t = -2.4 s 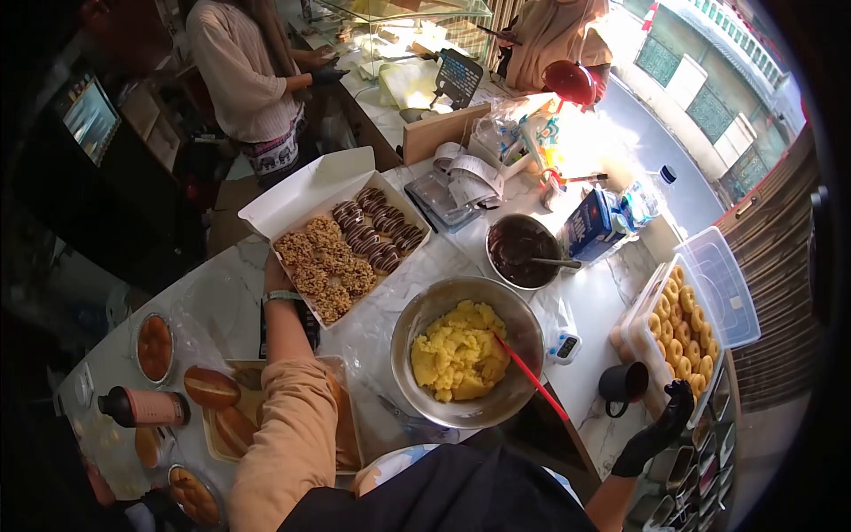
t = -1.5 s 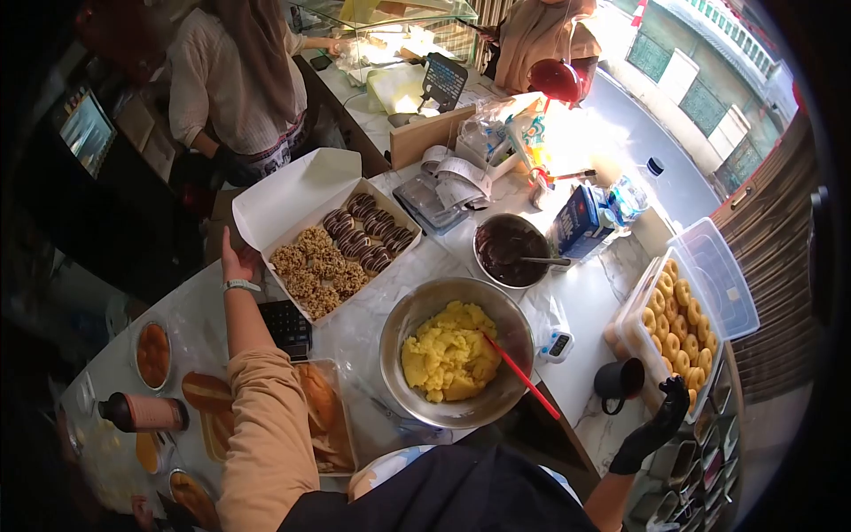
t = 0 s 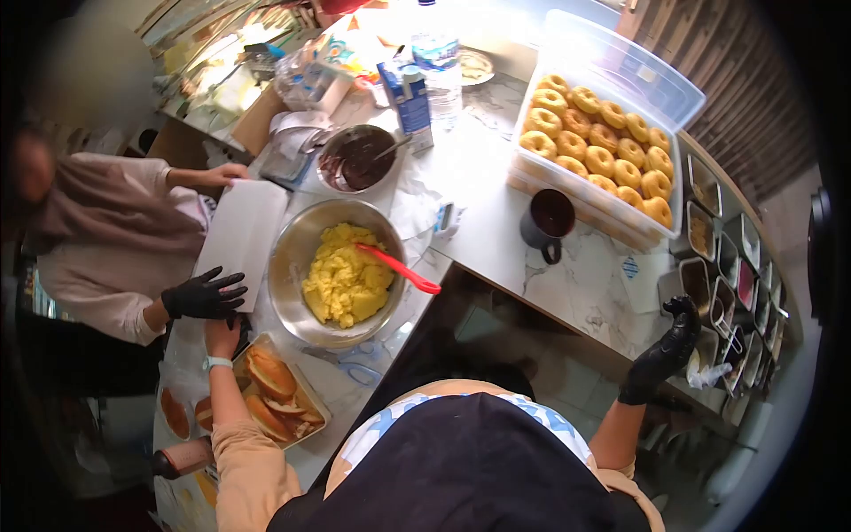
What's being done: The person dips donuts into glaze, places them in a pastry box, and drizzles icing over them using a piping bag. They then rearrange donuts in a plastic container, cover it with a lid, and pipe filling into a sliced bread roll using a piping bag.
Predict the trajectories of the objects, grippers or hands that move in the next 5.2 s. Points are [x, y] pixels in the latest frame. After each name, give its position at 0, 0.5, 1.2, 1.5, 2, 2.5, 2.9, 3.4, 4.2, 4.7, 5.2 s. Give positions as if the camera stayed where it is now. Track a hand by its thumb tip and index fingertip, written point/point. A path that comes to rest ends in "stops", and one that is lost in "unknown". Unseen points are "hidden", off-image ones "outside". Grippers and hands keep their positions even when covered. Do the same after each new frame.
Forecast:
plain donut: [628, 174] [628, 174] [628, 174] [627, 173] [608, 129] [583, 118] stops
plain donut: [600, 161] [600, 161] [600, 161] [600, 161] [600, 161] [599, 161] [586, 145] [577, 138] stops
plain donut: [601, 185] [601, 185] [601, 185] [601, 185] [601, 185] [601, 185] [601, 185] [602, 188] [576, 170] stops
plain donut: [629, 198] [629, 198] [629, 198] [629, 198] [629, 198] [629, 198] [629, 198] [629, 198] [630, 198] [613, 131] [614, 132]
left hand: [234, 320]/[227, 295] [224, 305]/[216, 305] [609, 327]/[608, 312] [495, 378]/[490, 344] [498, 370]/[498, 348] [494, 363]/[491, 346] [493, 360]/[490, 347] [502, 361]/[504, 342] [508, 362]/[503, 342] [508, 352]/[496, 342] [502, 362]/[500, 340]
right hand: [681, 322]/[680, 301] [713, 329]/[720, 311] [741, 199]/[732, 190] [641, 178]/[629, 157] [617, 127]/[611, 124] [602, 163]/[610, 166] [595, 142]/[591, 147] [614, 193]/[609, 177] [633, 207]/[622, 189] [617, 131]/[618, 136] [655, 175]/[661, 167]

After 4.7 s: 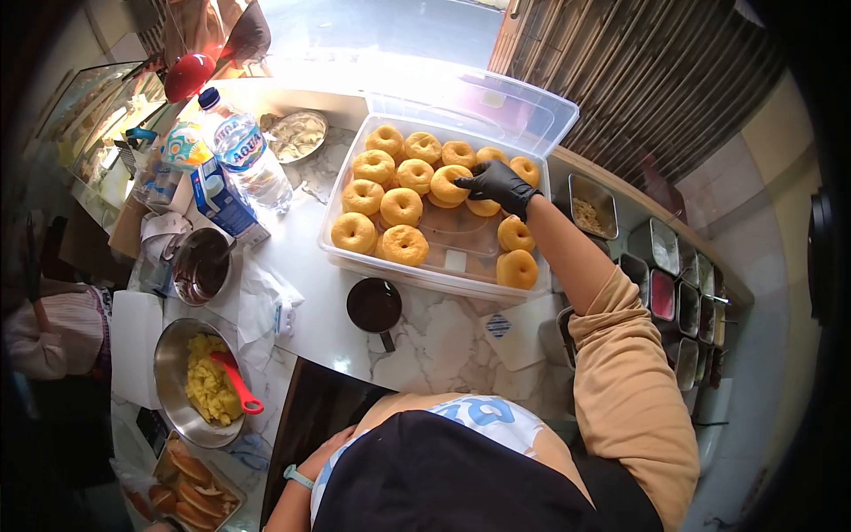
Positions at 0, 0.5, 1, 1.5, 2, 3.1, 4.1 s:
plain donut: [516, 234] [516, 234] [511, 229] [484, 195] [490, 190] stops
plain donut: hidden hidden hidden [514, 238] [512, 239] [454, 255] [441, 252]
plain donut: [516, 269] [516, 269] [516, 269] [516, 269] [516, 269] [504, 255] [448, 240]
right hand: [457, 182]/[464, 183] [506, 227]/[518, 212] [509, 243]/[511, 213] [486, 208]/[486, 174] [515, 241]/[490, 236] [515, 266]/[504, 242] [443, 246]/[444, 250]

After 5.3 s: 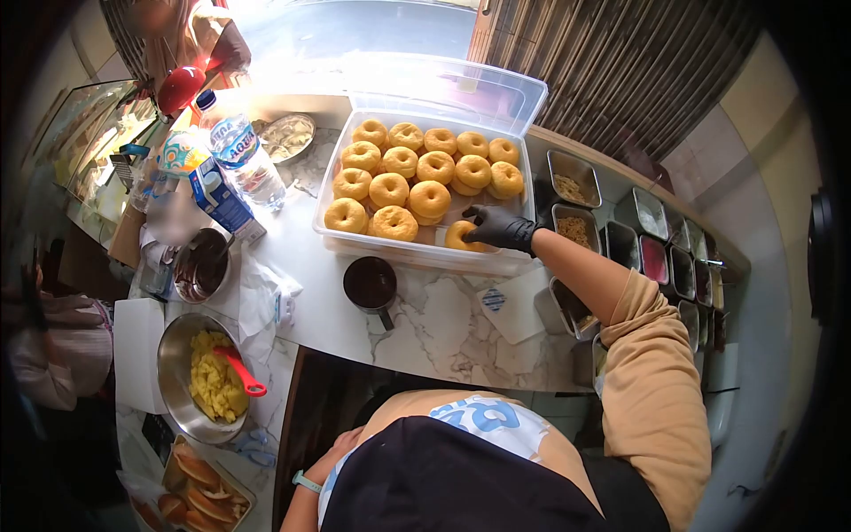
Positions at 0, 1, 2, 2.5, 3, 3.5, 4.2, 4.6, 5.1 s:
plain donut: [472, 172] [468, 177] [442, 229] [433, 228] stops
plain donut: [464, 235] [499, 244] [499, 244] [499, 244] [499, 244] [499, 244] [493, 199] [495, 211] [500, 206]
plain donut: [505, 180] [505, 180] [505, 180] [505, 180] [499, 182] [471, 178] stops
right hand: [461, 240]/[465, 218] [468, 197]/[473, 160] [455, 223]/[458, 235] [431, 189]/[445, 181] [512, 197]/[494, 164] [475, 181]/[459, 166] [485, 221]/[490, 186] [487, 227]/[485, 208] [383, 457]/[384, 441]

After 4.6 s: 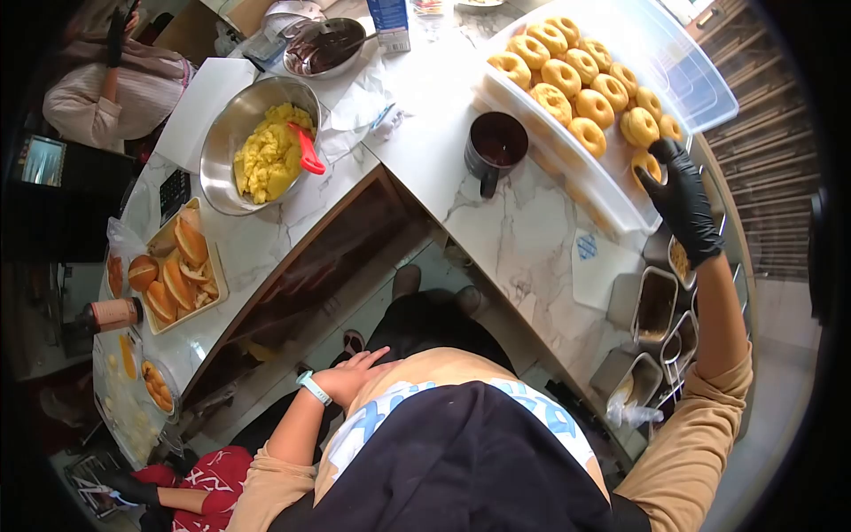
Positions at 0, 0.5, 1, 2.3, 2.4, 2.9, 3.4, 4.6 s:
clear plastic container lid: [672, 60] [672, 60] [672, 60] [672, 60] [672, 60] [672, 60] [672, 60] [606, 97]
left hand: [375, 406]/[395, 363] [322, 262]/[312, 256] [316, 237]/[319, 235] [320, 236]/[320, 229] [323, 239]/[321, 231] [374, 265]/[371, 264] outside [494, 43]/[495, 32]
right hand: [645, 167]/[654, 149] [396, 321]/[408, 305] [395, 304]/[397, 297] [336, 252]/[337, 251] [353, 267]/[350, 266] [648, 195]/[658, 173] [723, 143]/[728, 146] [681, 217]/[682, 200]

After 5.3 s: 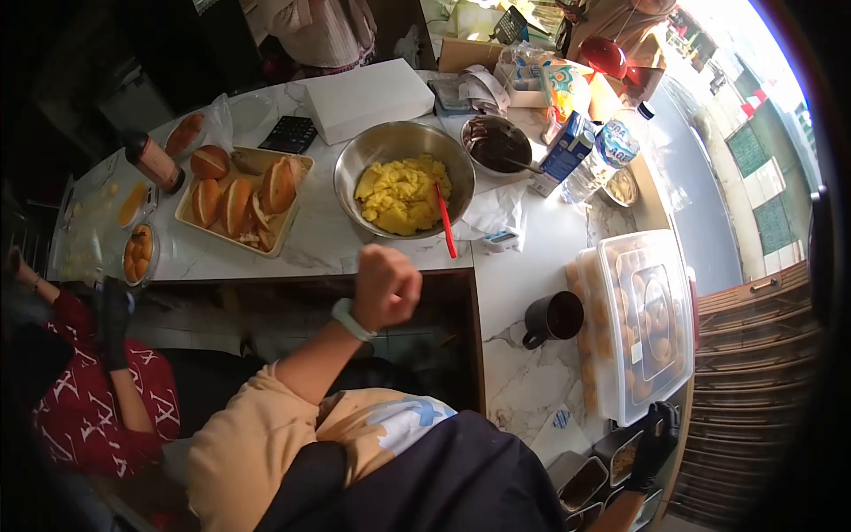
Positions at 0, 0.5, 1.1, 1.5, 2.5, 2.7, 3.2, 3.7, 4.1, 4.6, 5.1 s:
sliced bread roll: [209, 162] [209, 162] [209, 162] [209, 162] [209, 162] [209, 162] [209, 162] [184, 148] [192, 168] [350, 356] [383, 409]
piping bag of brown filling: [243, 160] [243, 160] [243, 160] [243, 160] [243, 160] [243, 160] [234, 156] [261, 141] [275, 139] [417, 328] [440, 388]
left hand: [412, 275]/[415, 274] [289, 206]/[290, 202] [312, 323]/[345, 308] [336, 332]/[412, 335] [145, 224]/[178, 211] [127, 208]/[149, 203] [185, 157]/[180, 170] [171, 141]/[175, 142] [167, 166]/[197, 145] [314, 306]/[378, 316] [352, 371]/[414, 374]
right hand: [655, 412]/[660, 408] [528, 393]/[532, 382] [311, 362]/[310, 351] [371, 421]/[369, 416] [267, 271]/[267, 261] [286, 133]/[286, 129] [222, 152]/[229, 141] [257, 116]/[251, 120] [262, 91]/[256, 83] [470, 312]/[440, 338] [470, 396]/[436, 419]

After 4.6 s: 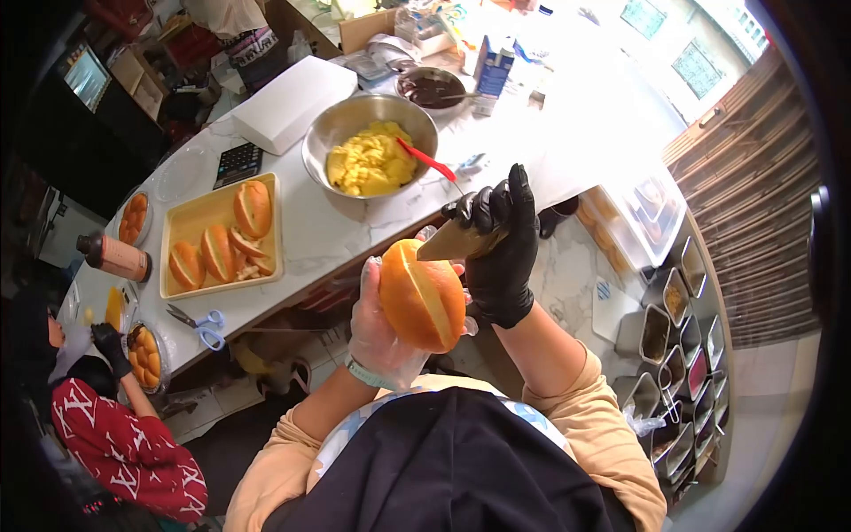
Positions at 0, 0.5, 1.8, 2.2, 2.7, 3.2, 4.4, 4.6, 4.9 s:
sliced bread roll: [422, 295] [475, 329] [394, 311] [371, 300] [364, 296] [388, 308] [386, 305] [394, 311] [397, 317]
piping bag of brown filling: [465, 238] [513, 279] [468, 324] [458, 338] [454, 341] [456, 314] [454, 344] [452, 330] [447, 315]
left hand: [369, 260]/[429, 242] [437, 300]/[487, 278] [340, 278]/[396, 256] [314, 274]/[370, 248] [312, 271]/[366, 246] [330, 268]/[392, 250] [344, 263]/[405, 256] [347, 269]/[412, 258] [351, 270]/[412, 264]
right hand: [518, 174]/[504, 212] [556, 242]/[539, 284] [515, 292]/[488, 345] [508, 306]/[478, 362] [506, 310]/[477, 365] [514, 269]/[489, 322] [510, 286]/[490, 347] [511, 275]/[494, 331] [506, 248]/[495, 316]

